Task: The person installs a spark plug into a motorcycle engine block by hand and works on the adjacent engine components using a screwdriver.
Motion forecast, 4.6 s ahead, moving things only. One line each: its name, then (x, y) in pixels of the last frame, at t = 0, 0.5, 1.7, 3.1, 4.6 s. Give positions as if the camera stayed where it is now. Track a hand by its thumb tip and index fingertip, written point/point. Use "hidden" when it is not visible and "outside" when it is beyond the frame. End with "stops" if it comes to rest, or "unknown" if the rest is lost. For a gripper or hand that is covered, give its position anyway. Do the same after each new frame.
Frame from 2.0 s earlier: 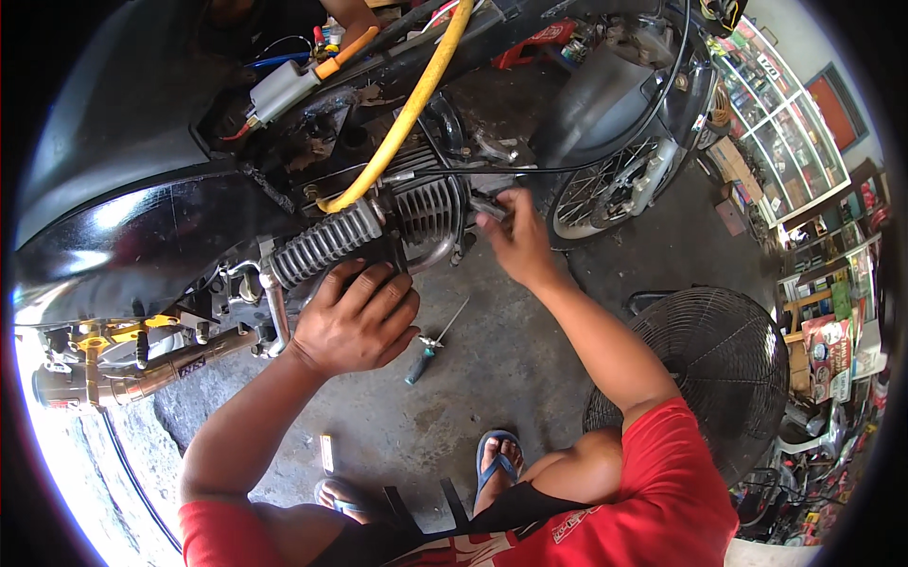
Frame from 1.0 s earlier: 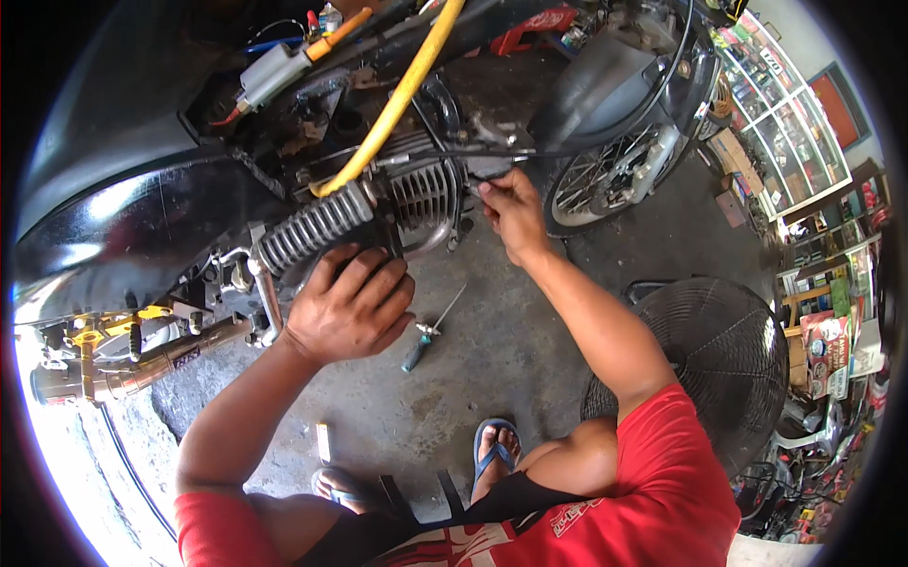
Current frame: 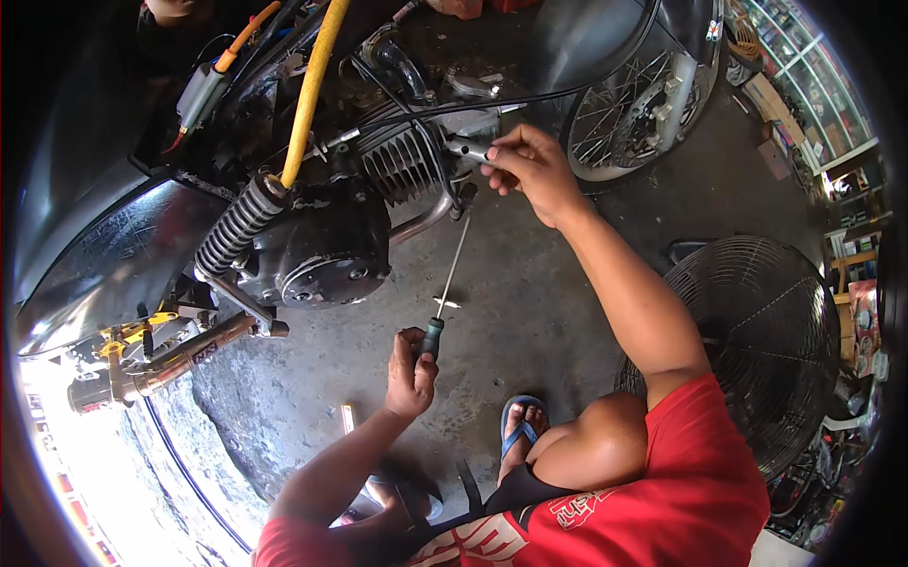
green-handled screwdriver: (438, 315) (457, 287) (435, 254) (429, 247) (433, 169)
left hand: (429, 357)/(424, 339) (446, 324)/(451, 308) (434, 300)/(410, 280) (419, 273)/(410, 285) (407, 132)/(391, 170)

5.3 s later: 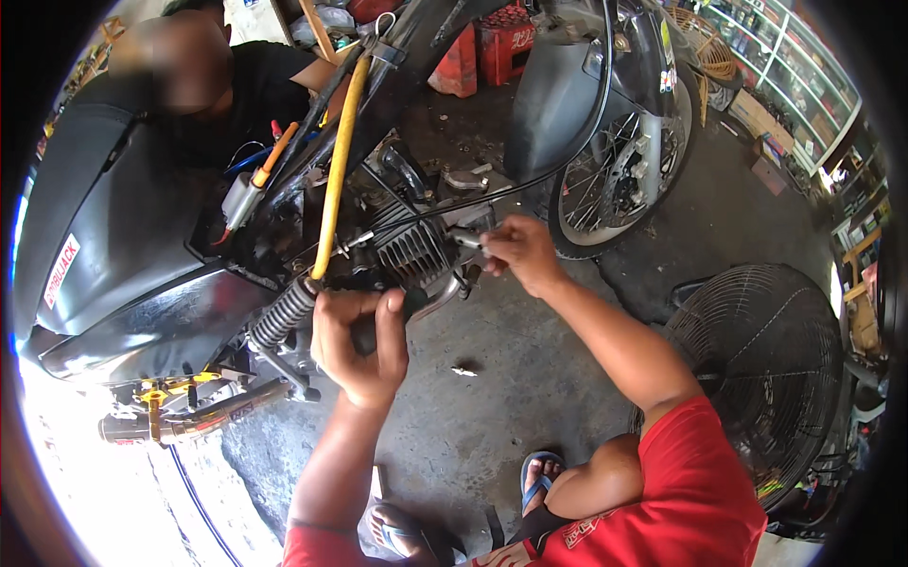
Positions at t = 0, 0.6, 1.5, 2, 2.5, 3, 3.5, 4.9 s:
green-handled screwdriver: (413, 299) (426, 428) hidden hidden hidden hidden (473, 485) (473, 485)
metal spark plug socket wrench: (470, 240) (515, 366) hidden hidden (496, 379) stops
left hand: (391, 296)/(375, 312) (448, 423)/(438, 416) outside/(287, 538) (272, 563)/(280, 534) (275, 566)/(290, 538) (250, 556)/(248, 520) (115, 377)/(102, 351) (102, 376)/(128, 396)
right hand: (484, 239)/(497, 247) (531, 356)/(532, 350) (410, 469)/(396, 441) (403, 478)/(387, 449) (416, 484)/(394, 451) (423, 477)/(395, 440) (420, 502)/(381, 459) (385, 482)/(407, 469)

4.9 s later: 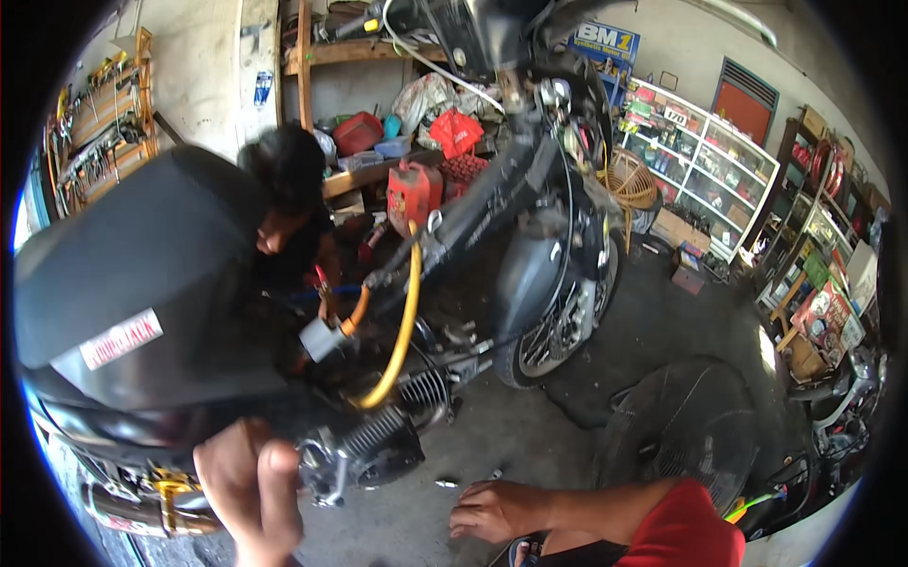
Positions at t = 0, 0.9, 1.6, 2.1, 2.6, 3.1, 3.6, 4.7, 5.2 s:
kick-start lever with ribbed rubber grip: (372, 431) (372, 431) (372, 431) (372, 431) (326, 559) (150, 328) hidden hidden hidden
left hand: (293, 438)/(284, 463) (225, 95)/(210, 111) (263, 156)/(260, 170) (264, 163)/(261, 183) (264, 165)/(261, 185) (265, 172)/(268, 182) (258, 164)/(263, 188) (264, 187)/(272, 205) (253, 201)/(267, 213)

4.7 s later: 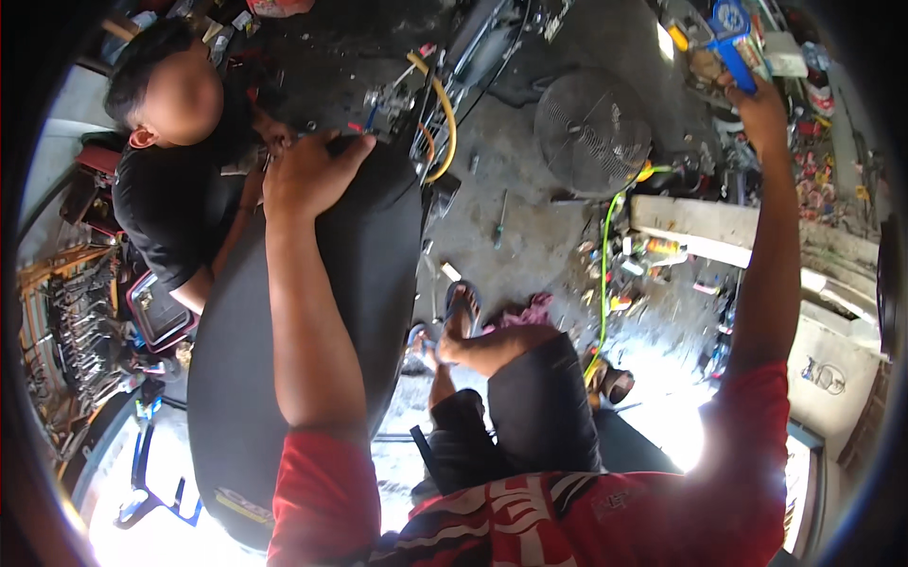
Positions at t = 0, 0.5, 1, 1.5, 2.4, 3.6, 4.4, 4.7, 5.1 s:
left hand: (370, 142)/(334, 134) (388, 161)/(345, 144) (375, 166)/(340, 138) (388, 168)/(354, 141) (379, 162)/(360, 121) (384, 174)/(360, 126) (382, 175)/(354, 131) (393, 176)/(366, 129) (386, 168)/(361, 125)
right hand: (729, 79)/(729, 73) (729, 113)/(729, 109) (733, 106)/(729, 102) (719, 126)/(725, 118) (704, 108)/(704, 103) (692, 121)/(694, 116) (686, 116)/(685, 113) (684, 135)/(686, 129) (680, 121)/(679, 116)

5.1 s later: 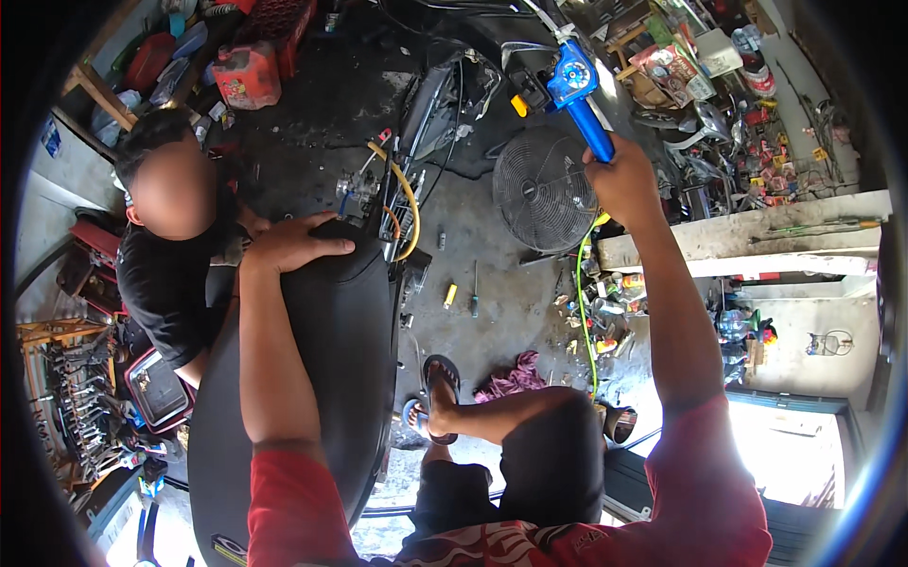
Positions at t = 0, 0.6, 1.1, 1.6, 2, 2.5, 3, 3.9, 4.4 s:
left hand: (353, 253)/(330, 216) (362, 266)/(340, 225) (356, 250)/(335, 212) (374, 262)/(347, 221) (363, 242)/(343, 210) (378, 252)/(355, 217) (366, 240)/(341, 206) (366, 239)/(342, 206) (372, 244)/(346, 209)
right hand: (595, 162)/(595, 156) (603, 192)/(599, 181) (588, 160)/(592, 157) (598, 189)/(597, 176) (588, 169)/(587, 159) (599, 194)/(596, 179) (584, 169)/(582, 157) (579, 170)/(578, 160) (584, 180)/(582, 166)

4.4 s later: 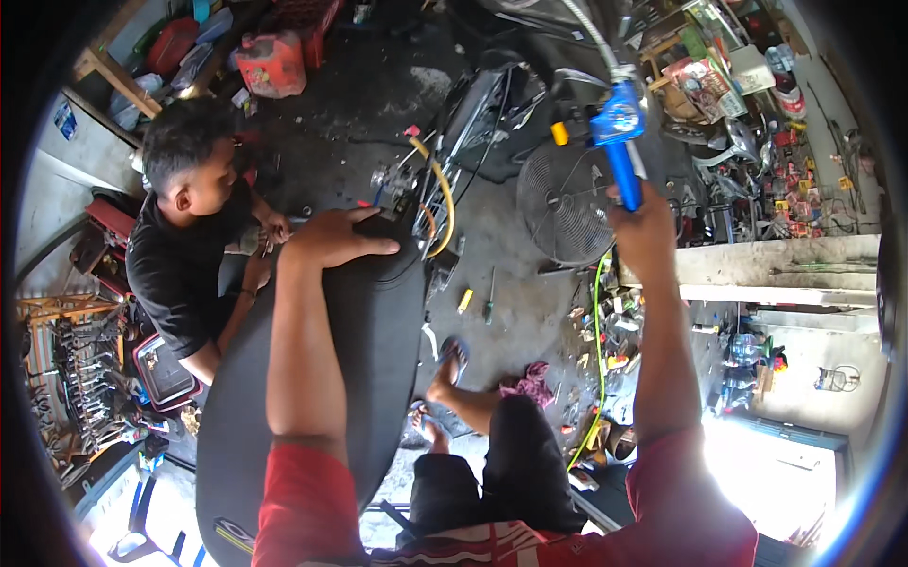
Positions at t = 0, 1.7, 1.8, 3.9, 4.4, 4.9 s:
metal spark plug socket wrench: (461, 245) (461, 245) (461, 245) (453, 242) (450, 186) (438, 194)
right hand: (619, 209)/(618, 192) (613, 211)/(612, 192) (618, 216)/(617, 196) (462, 240)/(455, 239) (468, 186)/(464, 179) (454, 197)/(454, 192)

